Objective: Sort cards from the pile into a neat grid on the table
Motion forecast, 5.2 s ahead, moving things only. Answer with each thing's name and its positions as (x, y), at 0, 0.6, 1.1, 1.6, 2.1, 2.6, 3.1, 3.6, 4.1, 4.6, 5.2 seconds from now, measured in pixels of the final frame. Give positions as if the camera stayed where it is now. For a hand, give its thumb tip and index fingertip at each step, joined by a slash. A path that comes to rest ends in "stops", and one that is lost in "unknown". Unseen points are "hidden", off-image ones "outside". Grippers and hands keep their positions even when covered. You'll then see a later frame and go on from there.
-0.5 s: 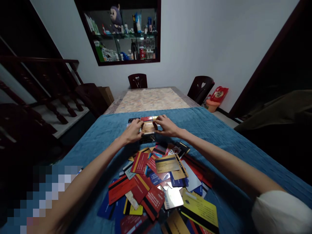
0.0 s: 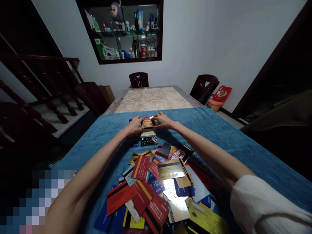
red card with gold stripe: (141, 168) (141, 168) (141, 168) (141, 168) (141, 168) (141, 168) (141, 168) (143, 168) (142, 163) stops
left hand: (142, 128)/(144, 124) (142, 128)/(144, 125) (142, 128)/(144, 126) (142, 128)/(144, 127) (142, 128)/(145, 128) (143, 130)/(146, 127) (142, 147)/(146, 145) (146, 174)/(141, 169) (142, 172)/(140, 169) (139, 171)/(137, 171) (136, 171)/(134, 175)
right hand: (154, 127)/(153, 124) (154, 127)/(152, 125) (153, 127)/(152, 125) (154, 127)/(152, 125) (154, 127)/(153, 125) (156, 131)/(153, 130) (152, 149)/(151, 149) (147, 163)/(144, 161) (148, 164)/(147, 163) (147, 165)/(144, 162) (147, 163)/(145, 161)

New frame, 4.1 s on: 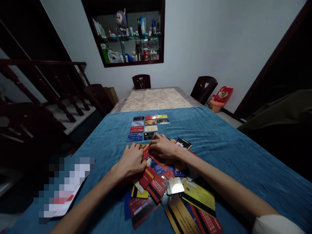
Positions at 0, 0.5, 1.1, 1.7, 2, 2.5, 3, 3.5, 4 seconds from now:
red card with gold stripe: (146, 153) (145, 153) (146, 152) (145, 150) (145, 149) (146, 144) (146, 143) (147, 144) (145, 147)
left hand: (146, 159)/(144, 157) (143, 158)/(142, 159) (141, 157)/(139, 161) (141, 150)/(136, 158) (139, 151)/(137, 158) (140, 149)/(144, 152) (142, 144)/(146, 141) (139, 146)/(143, 146) (139, 149)/(143, 149)
right hand: (151, 153)/(150, 153) (150, 154)/(148, 152) (150, 152)/(148, 151) (154, 148)/(151, 148) (154, 147)/(153, 149) (150, 139)/(149, 140) (149, 142)/(144, 141) (151, 144)/(148, 141) (151, 145)/(149, 145)

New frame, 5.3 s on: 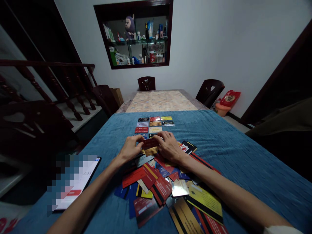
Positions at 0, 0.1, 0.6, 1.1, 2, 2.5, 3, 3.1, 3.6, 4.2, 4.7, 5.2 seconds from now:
red card with gold stripe: (150, 144) (150, 143) (150, 141) (151, 142) (143, 127) (142, 128) stops
left hand: (142, 143)/(145, 143) (142, 143)/(146, 142) (142, 145)/(145, 137) (143, 149)/(147, 136) (137, 131)/(140, 125) (137, 132)/(138, 129) (137, 133)/(138, 132) stops
right hand: (158, 144)/(152, 137) (158, 143)/(152, 137) (158, 142)/(154, 136) (158, 145)/(155, 138) (151, 131)/(149, 123) (147, 131)/(147, 128) stops

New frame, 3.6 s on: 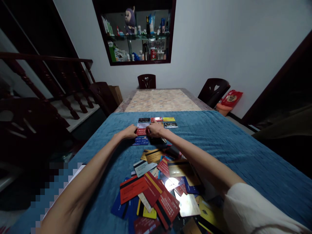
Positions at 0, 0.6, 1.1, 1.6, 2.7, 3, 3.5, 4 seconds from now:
left hand: (136, 135)/(137, 134) (136, 136)/(137, 133) (135, 137)/(137, 135) (137, 136)/(137, 135) (153, 149)/(157, 146) (164, 158)/(167, 156) (177, 179)/(176, 172) (173, 176)/(173, 172)
right hand: (148, 135)/(148, 133) (149, 134)/(148, 132) (148, 134)/(148, 132) (148, 133)/(148, 132) (168, 151)/(167, 151) (171, 162)/(169, 156) (180, 169)/(177, 162) (179, 171)/(175, 162)

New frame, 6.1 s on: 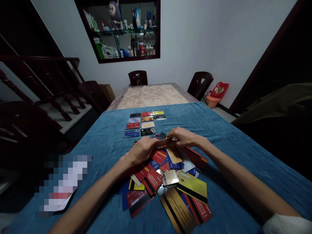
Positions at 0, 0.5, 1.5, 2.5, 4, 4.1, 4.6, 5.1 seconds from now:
gold card with black stripe: (164, 142) (161, 139) (155, 142) (154, 141) (153, 137) (153, 137) (151, 131) (148, 120)
left hand: (154, 145)/(159, 144) (154, 145)/(158, 146) (152, 143)/(154, 143) (146, 144)/(152, 138) (148, 144)/(151, 133) (148, 144)/(151, 133) (146, 137)/(149, 129) (143, 125)/(145, 120)
right hand: (172, 143)/(172, 144) (166, 135)/(165, 135) (158, 141)/(155, 139) (162, 142)/(158, 135) (162, 142)/(158, 131) (162, 142)/(158, 131) (160, 136)/(155, 126) (155, 124)/(152, 119)

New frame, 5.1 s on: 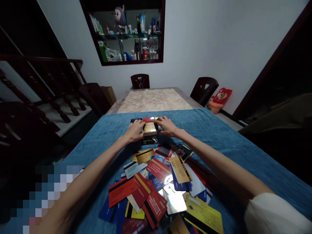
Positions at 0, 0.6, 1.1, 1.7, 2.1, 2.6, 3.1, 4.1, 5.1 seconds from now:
left hand: (144, 132)/(147, 126) (144, 128)/(145, 125) (144, 128)/(145, 127) (144, 128)/(145, 127) (143, 128)/(145, 127) (144, 128)/(145, 126) (143, 128)/(146, 124) (145, 130)/(145, 126) (158, 136)/(158, 134)

